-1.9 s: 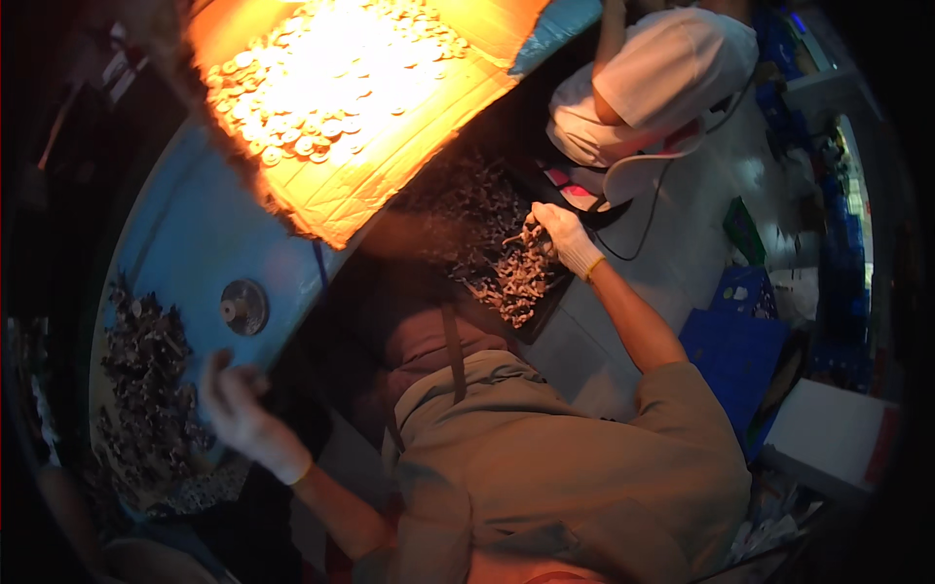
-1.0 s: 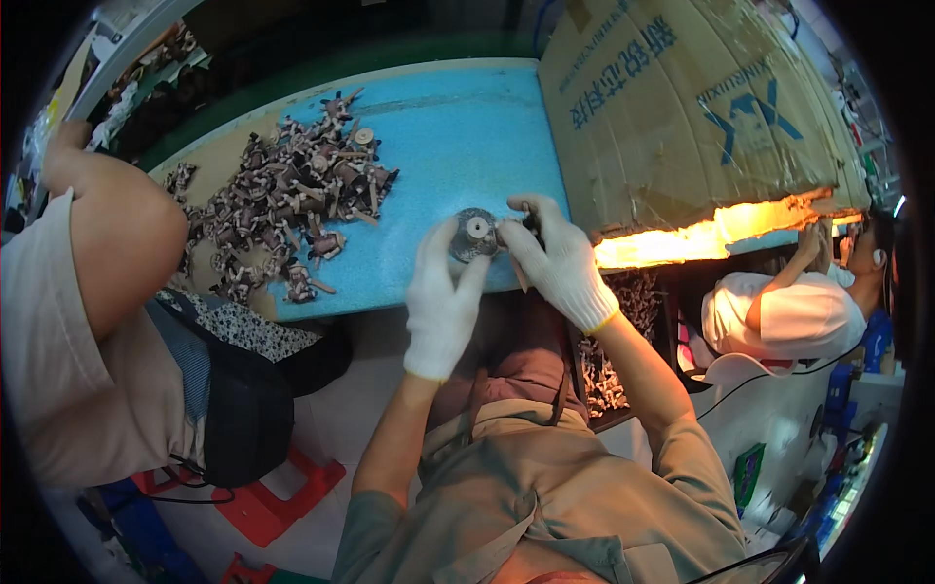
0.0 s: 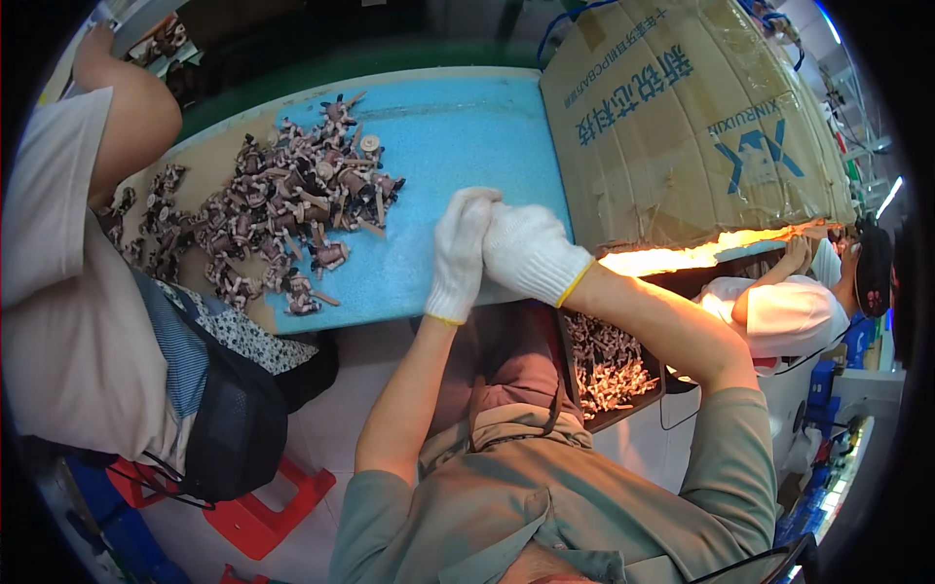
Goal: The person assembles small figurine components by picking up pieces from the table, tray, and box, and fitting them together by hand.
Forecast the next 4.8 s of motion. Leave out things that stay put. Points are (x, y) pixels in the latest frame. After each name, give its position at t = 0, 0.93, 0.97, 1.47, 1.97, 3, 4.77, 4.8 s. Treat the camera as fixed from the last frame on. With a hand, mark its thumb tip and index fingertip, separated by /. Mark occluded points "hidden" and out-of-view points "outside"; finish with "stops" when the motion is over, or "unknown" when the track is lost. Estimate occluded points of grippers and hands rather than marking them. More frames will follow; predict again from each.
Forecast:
small brown figurine: (483, 235) (494, 252) (489, 258) hidden hidden hidden hidden hidden
left hand: (481, 204)/(498, 197) (468, 233)/(493, 246) (472, 238)/(496, 251) (295, 188)/(273, 180) (418, 221)/(407, 204) (448, 236)/(443, 217) (561, 350)/(554, 322) (547, 344)/(542, 323)
right hand: (496, 248)/(495, 231) (500, 247)/(497, 221) (500, 247)/(499, 222) (511, 295)/(503, 275) (643, 215)/(646, 195) (514, 246)/(504, 241) (566, 338)/(566, 333) (553, 339)/(561, 327)

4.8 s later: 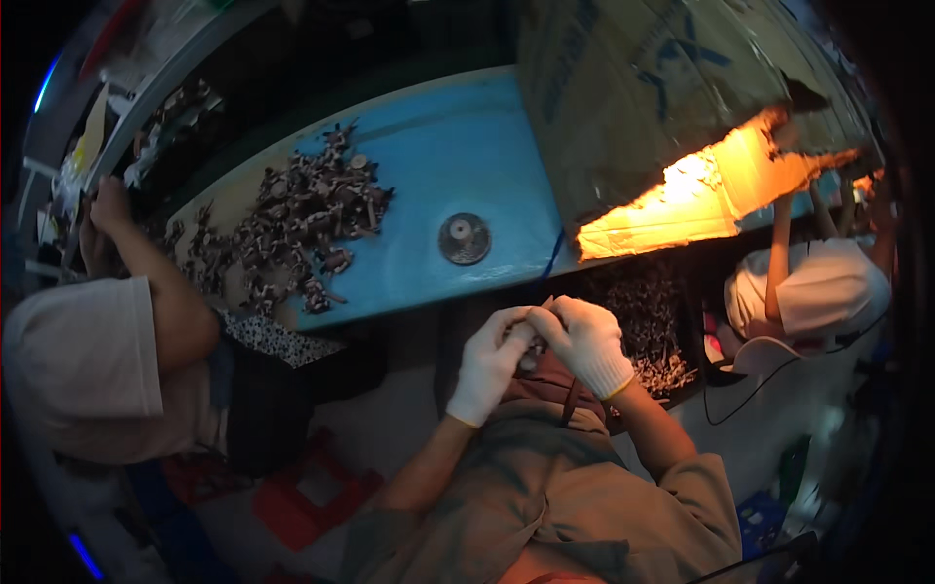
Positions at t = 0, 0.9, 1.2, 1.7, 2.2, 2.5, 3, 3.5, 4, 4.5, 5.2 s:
small brown figurine: (532, 343) (453, 232) (445, 205) (444, 234) (264, 192) hidden hidden hidden hidden hidden hidden
left hand: (529, 329)/(530, 310) (462, 241)/(455, 218) (435, 202)/(434, 185) (419, 232)/(445, 230) (276, 201)/(266, 189) (406, 219)/(398, 204) (424, 232)/(422, 221) (429, 228)/(430, 216) (428, 228)/(428, 218) (407, 224)/(404, 211) (412, 221)/(407, 210)
right hand: (538, 325)/(549, 312) (449, 226)/(471, 210) (467, 233)/(470, 214) (438, 235)/(453, 213) (490, 310)/(482, 286) (632, 171)/(640, 167) (642, 185)/(639, 177) (458, 241)/(446, 218) (505, 280)/(500, 243) (660, 293)/(669, 275) (641, 318)/(652, 306)

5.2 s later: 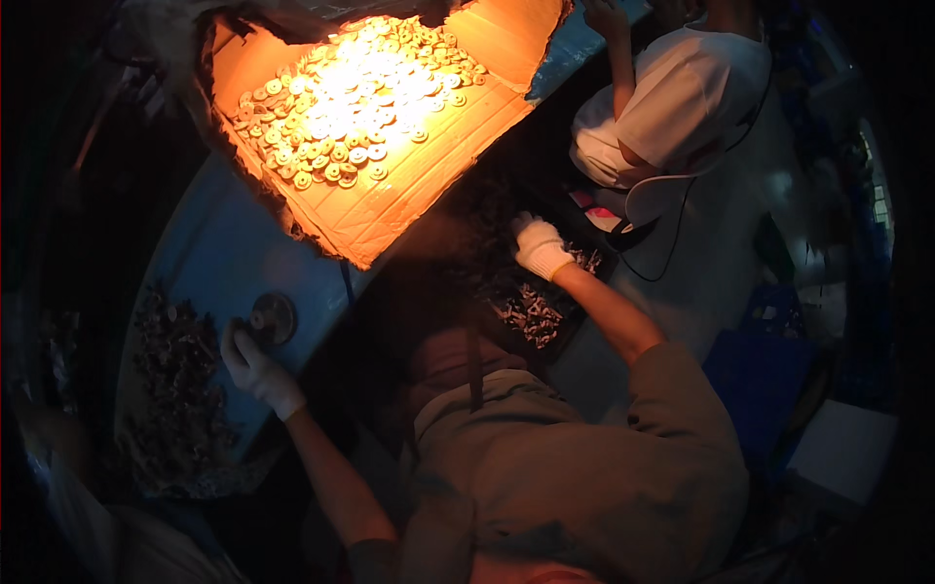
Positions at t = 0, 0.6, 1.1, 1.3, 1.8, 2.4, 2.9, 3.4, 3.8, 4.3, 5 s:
small brown figurine: hidden (440, 345) (303, 322) (265, 286) (260, 318) (263, 310) (266, 302) (191, 350) hidden hidden hidden
left hand: (237, 331)/(234, 320) (414, 358)/(392, 328) (295, 347)/(292, 328) (284, 311)/(258, 302) (266, 324)/(261, 308) (237, 302)/(245, 285) (233, 331)/(259, 309) (194, 361)/(177, 349) (232, 338)/(221, 326) (259, 330)/(252, 311) (260, 321)/(266, 306)
right hand: (516, 244)/(519, 226) (436, 318)/(432, 323) (300, 323)/(295, 299) (261, 304)/(263, 274) (263, 319)/(263, 298) (287, 305)/(280, 291) (269, 309)/(252, 293) (307, 337)/(309, 309) (385, 101)/(388, 92) (395, 201)/(401, 201) (268, 313)/(271, 310)

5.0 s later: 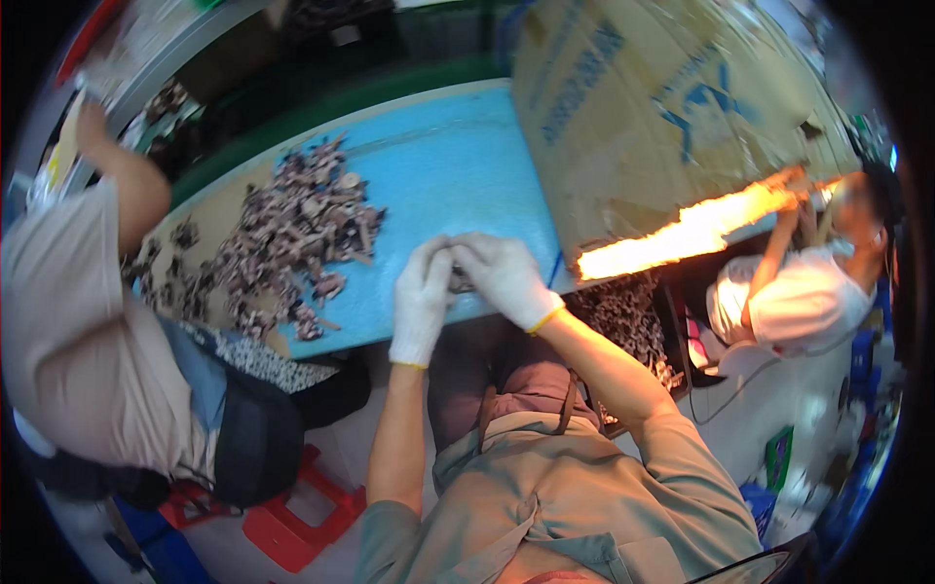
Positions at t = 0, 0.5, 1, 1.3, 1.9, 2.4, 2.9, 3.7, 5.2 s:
small brown figurine: hidden hidden hidden (624, 317) (522, 330) (486, 280) (442, 253) hidden hidden
left hand: (443, 255)/(446, 245) (439, 241)/(441, 240) (428, 242)/(430, 234) (426, 252)/(421, 231) (513, 327)/(505, 298) (475, 301)/(481, 282) (459, 267)/(449, 244) (433, 230)/(438, 212) (376, 251)/(368, 235)
right hand: (456, 254)/(451, 252) (605, 313)/(608, 310) (637, 303)/(641, 299) (636, 320)/(628, 310) (531, 320)/(514, 313) (475, 298)/(492, 264) (456, 259)/(468, 242) (452, 261)/(457, 243) (639, 178)/(639, 163)

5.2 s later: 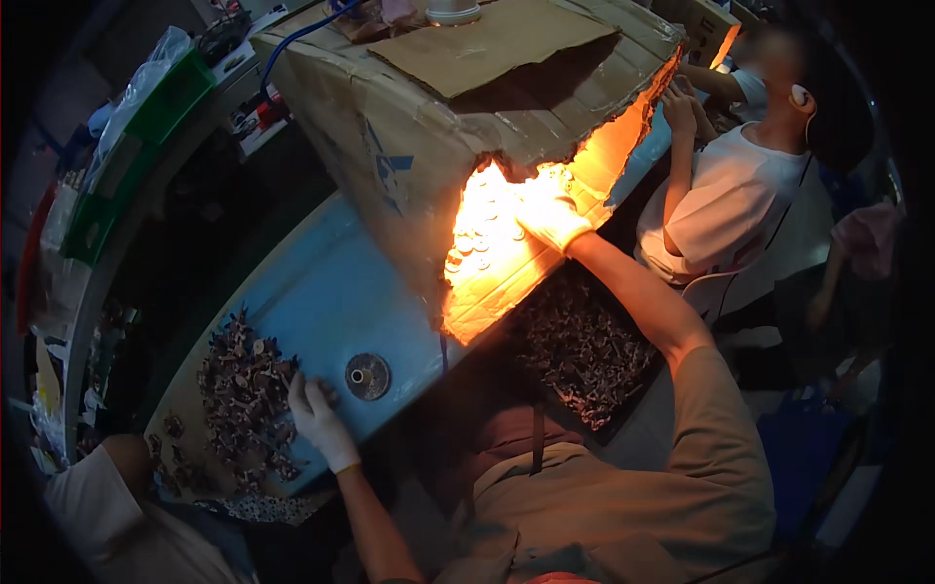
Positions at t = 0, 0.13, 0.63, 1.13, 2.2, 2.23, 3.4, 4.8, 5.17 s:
small brown figurine: hidden hidden hidden hidden hidden hidden (370, 346) (374, 354) (382, 370)
left hand: (309, 386)/(301, 374) (319, 385)/(309, 375) (325, 382)/(316, 373) (354, 380)/(351, 362) (350, 376)/(331, 364) (351, 375)/(332, 364) (368, 366)/(354, 352) (364, 379)/(373, 375) (360, 397)/(382, 392)
right hand: (502, 208)/(500, 192) (487, 193)/(487, 178) (508, 190)/(515, 187) (360, 369)/(364, 361) (567, 344)/(568, 329) (569, 342)/(570, 328) (356, 357)/(358, 338) (350, 345)/(352, 340) (357, 361)/(356, 350)

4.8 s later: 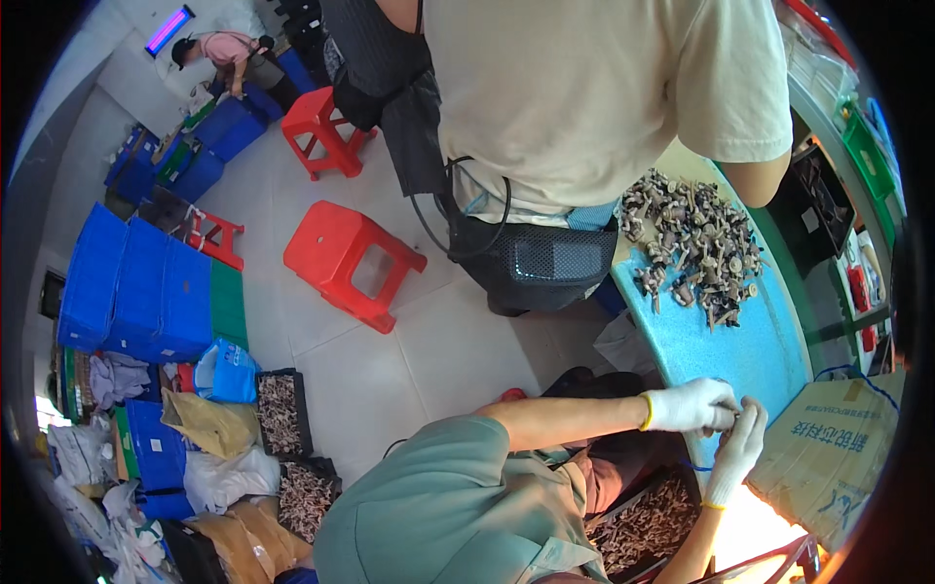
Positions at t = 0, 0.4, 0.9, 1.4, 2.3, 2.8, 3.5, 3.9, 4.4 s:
small brown figurine: (729, 416) (719, 423) (757, 346) (721, 314) (721, 314) (721, 314) hidden hidden hidden
left hand: (733, 420)/(725, 420) (725, 417)/(712, 427) (756, 349)/(754, 332) (712, 367)/(722, 356) (698, 358)/(704, 353) (700, 357)/(705, 352) (694, 445)/(689, 451) (712, 406)/(707, 407) (720, 392)/(717, 387)
right hand: (749, 405)/(744, 398) (741, 412)/(737, 401) (730, 424)/(722, 413) (657, 537)/(653, 541) (765, 496)/(766, 495) (758, 490)/(756, 490) (693, 455)/(698, 447) (742, 424)/(749, 414) (655, 476)/(664, 467)

